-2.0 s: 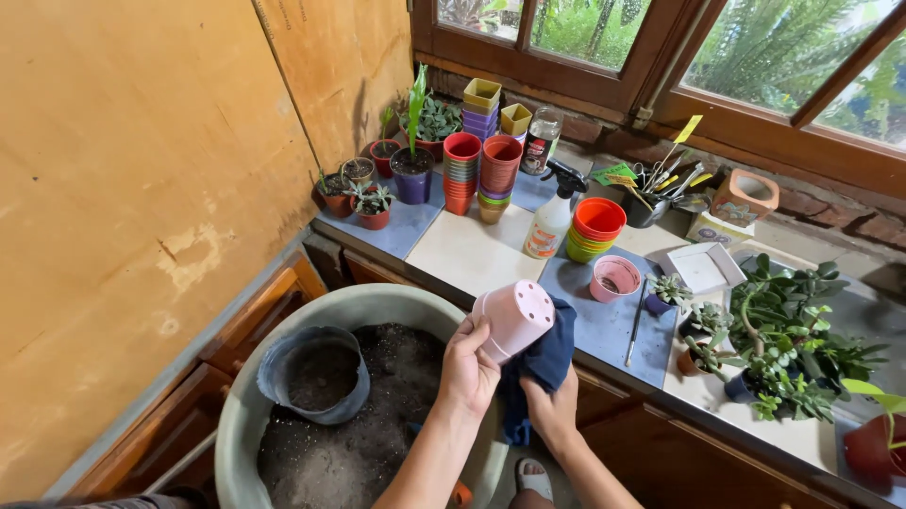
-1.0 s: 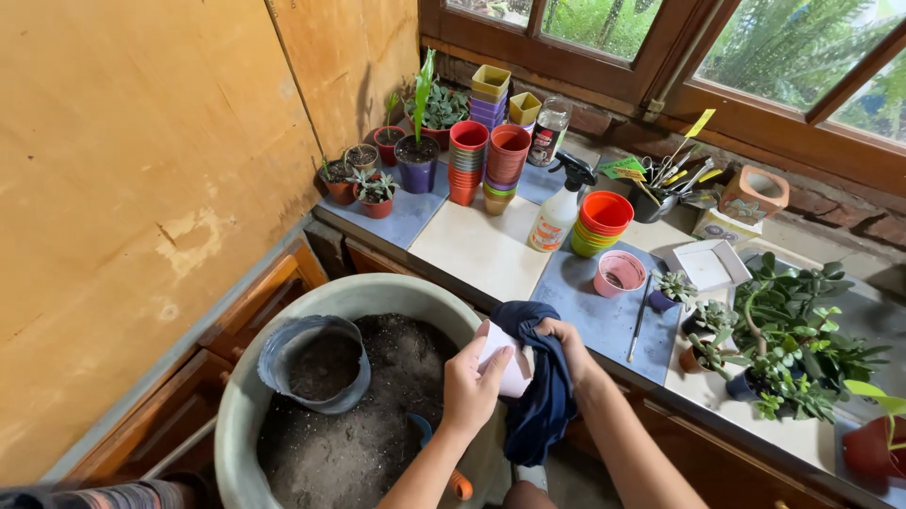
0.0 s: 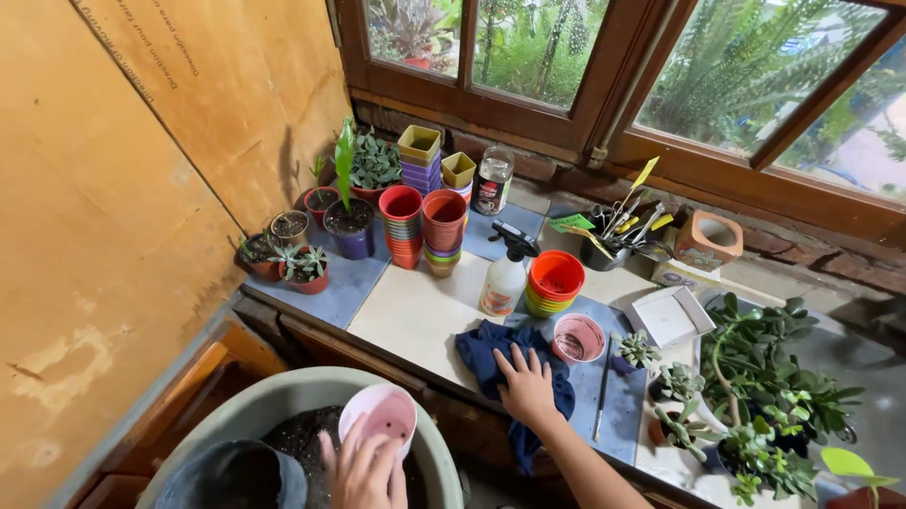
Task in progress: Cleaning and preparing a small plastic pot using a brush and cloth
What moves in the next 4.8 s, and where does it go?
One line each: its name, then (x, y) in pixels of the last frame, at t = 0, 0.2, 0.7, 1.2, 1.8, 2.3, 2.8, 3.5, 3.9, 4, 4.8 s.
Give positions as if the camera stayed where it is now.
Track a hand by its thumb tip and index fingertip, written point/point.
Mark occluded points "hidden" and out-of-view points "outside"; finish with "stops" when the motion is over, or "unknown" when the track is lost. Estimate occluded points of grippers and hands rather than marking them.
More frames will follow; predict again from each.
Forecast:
clean pale pink plastic pot: (378, 421) (399, 365) (432, 301) (437, 295) stops
soil-stained pink plastic pot: (578, 339) (578, 339) (578, 339) (578, 339) (578, 339) (573, 343) (576, 356) (386, 464) outside outside outside
thin black paintbrush: (603, 387) (603, 387) (603, 387) (603, 387) (597, 385) (631, 409) (680, 442) (506, 504) outside outside (353, 500)
left hand: (399, 457)/(402, 445) (411, 397)/(416, 385) (435, 327)/(439, 324) (446, 324)/(442, 312) (596, 380)/(539, 333) (590, 368)/(545, 323) (591, 379)/(534, 333) (417, 470)/(334, 451) outside outside outside
right hand: (499, 388)/(495, 350) (503, 401)/(499, 360) (543, 437)/(539, 405) (582, 433)/(582, 415) (592, 418)/(596, 424) unknown

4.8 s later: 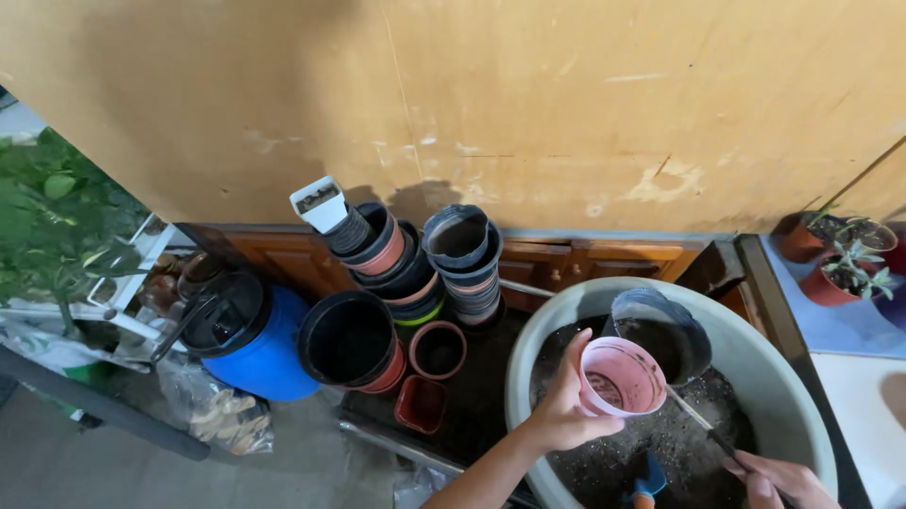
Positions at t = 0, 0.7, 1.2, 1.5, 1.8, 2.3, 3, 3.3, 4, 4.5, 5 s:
soil-stained pink plastic pot: (620, 378) (630, 369) (668, 392) (687, 404) (673, 392) (702, 400) (704, 399) (700, 398) (682, 394) (691, 388) (675, 392)
thin black paintbrush: (725, 447) (681, 451) (703, 474) (737, 489) outside (756, 501) (758, 476) (763, 487) (724, 464) (740, 473) (745, 486)
left hand: (617, 424)/(588, 333) (644, 426)/(611, 332) (671, 440)/(651, 345) (689, 452)/(665, 351) (674, 445)/(658, 346) (708, 461)/(688, 352) (711, 449)/(710, 366) (720, 450)/(716, 369) (673, 444)/(663, 345) (661, 429)/(665, 349) (667, 442)/(670, 350)
right hand: (750, 468)/(733, 454) (657, 431)/(631, 413) (681, 448)/(657, 421) (715, 461)/(700, 427) (767, 502)/(743, 472) (733, 473)/(707, 445) (738, 450)/(723, 416) (736, 449)/(722, 417) (721, 452)/(691, 429) (718, 436)/(703, 411) (725, 459)/(686, 441)

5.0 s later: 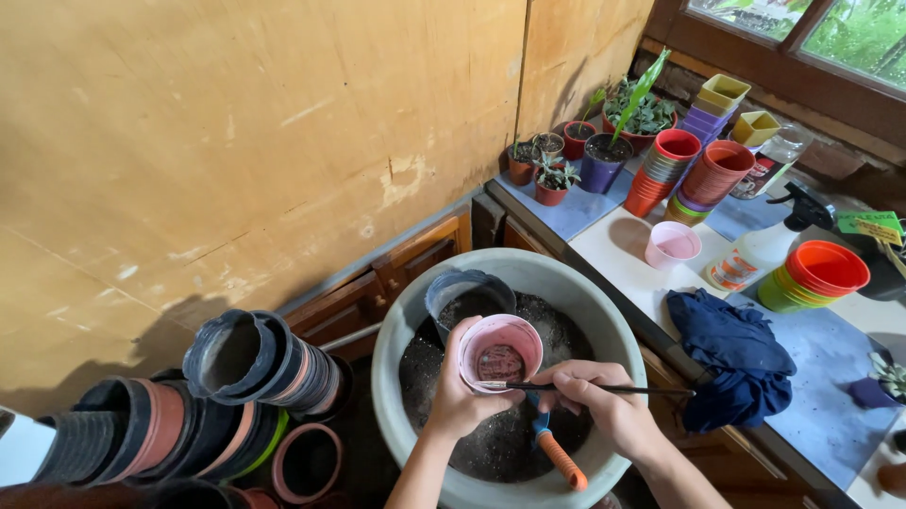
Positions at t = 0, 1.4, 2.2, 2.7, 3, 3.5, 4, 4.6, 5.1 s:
thin black paintbrush: (580, 387) (585, 399) (563, 386) (572, 399) (567, 399) (561, 397) (556, 398) (567, 398) (580, 392)
left hand: (520, 396)/(479, 321) (511, 411)/(501, 325) (512, 412)/(498, 322) (520, 413)/(494, 327) (518, 411)/(490, 327) (513, 407)/(484, 325) (527, 395)/(484, 318) (530, 385)/(480, 323) (534, 392)/(490, 324)
right hand: (558, 379)/(531, 384) (553, 394)/(528, 396) (541, 382)/(518, 369) (539, 391)/(520, 372) (541, 391)/(521, 370) (531, 389)/(509, 375) (541, 395)/(518, 388) (542, 381)/(527, 357) (550, 373)/(531, 354)

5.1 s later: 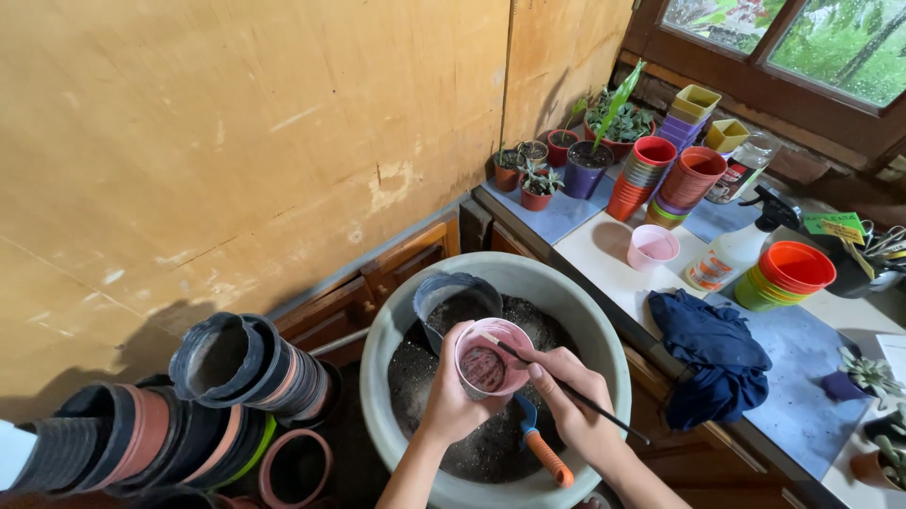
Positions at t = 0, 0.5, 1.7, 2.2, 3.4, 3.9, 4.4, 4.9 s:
thin black paintbrush: (563, 387) (562, 381) (556, 374) (552, 376) (542, 391) (552, 385) (543, 390) (560, 386)
left hand: (520, 390)/(477, 323) (520, 391)/(466, 322) (517, 383)/(467, 320) (522, 376)/(467, 322) (516, 375)/(464, 320) (519, 372)/(464, 323) (508, 379)/(451, 325) (503, 374)/(449, 332)
right hand: (534, 369)/(517, 352) (535, 372)/(511, 366) (528, 363)/(510, 353) (526, 367)/(504, 355) (516, 379)/(495, 367) (525, 365)/(508, 349) (517, 377)/(492, 372) (535, 368)/(519, 355)

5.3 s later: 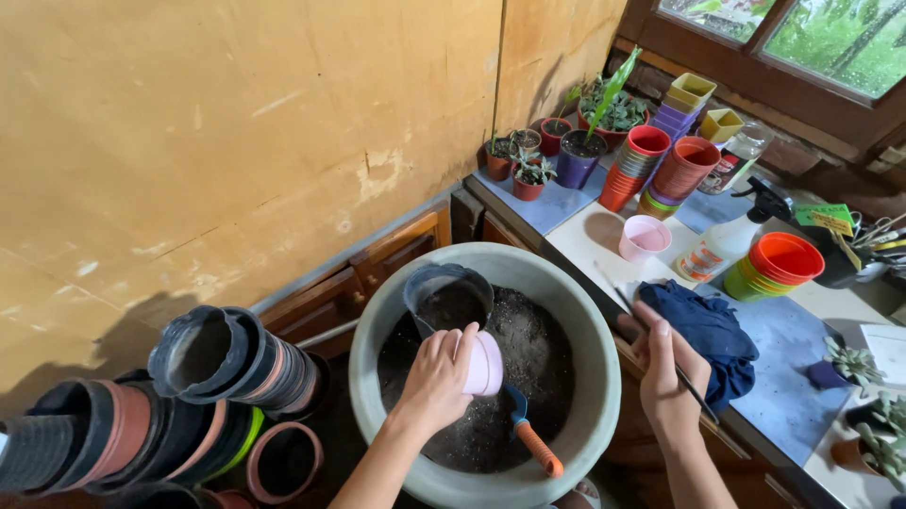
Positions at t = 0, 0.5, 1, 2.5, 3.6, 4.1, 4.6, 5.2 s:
soil-stained pink plastic pot: (480, 363) (516, 348) (514, 347) (512, 341) (512, 340) (506, 340) (513, 341) (514, 340)
thin black paintbrush: (657, 342) (608, 383) (608, 376) (555, 398) (555, 397) (579, 381) (566, 398) (561, 399)
left hand: (465, 393)/(474, 326) (490, 366)/(521, 326) (494, 365)/(521, 323) (483, 316)/(513, 318) (485, 323)/(507, 325) (479, 330)/(491, 330) (483, 326)/(502, 324) (483, 326)/(495, 329)
right hand: (662, 321)/(638, 306) (581, 359)/(562, 350) (585, 358)/(567, 346) (539, 393)/(523, 374) (536, 389)/(519, 378) (562, 370)/(549, 355) (546, 389)/(528, 370) (544, 391)/(526, 371)

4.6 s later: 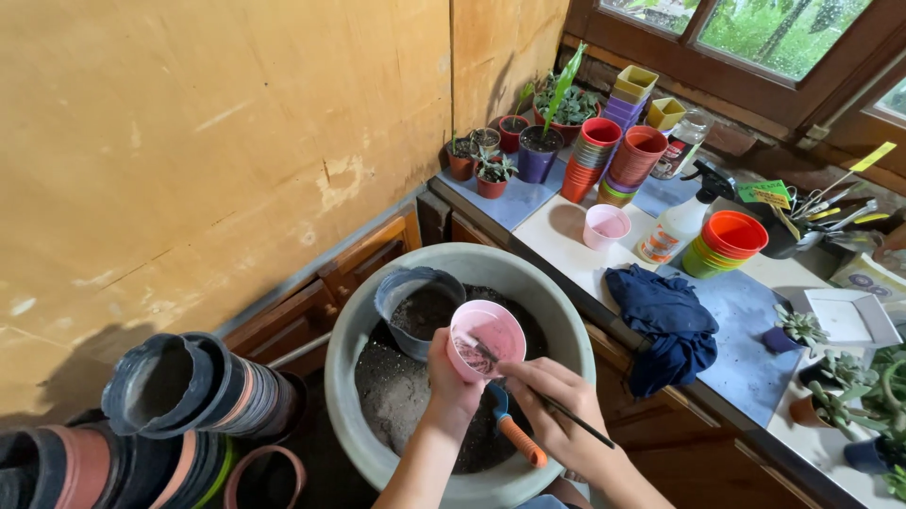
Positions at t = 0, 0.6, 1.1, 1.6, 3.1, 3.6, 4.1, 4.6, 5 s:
thin black paintbrush: (537, 390) (532, 392) (524, 394) (526, 393) (528, 401) (529, 400) (523, 400) (535, 387) (537, 371)
right hand: (517, 383)/(498, 367) (515, 386)/(496, 368) (503, 385)/(487, 368) (502, 383)/(485, 374) (502, 384)/(488, 378) (507, 393)/(490, 378) (505, 396)/(487, 383) (515, 377)/(502, 364) (522, 368)/(508, 357)

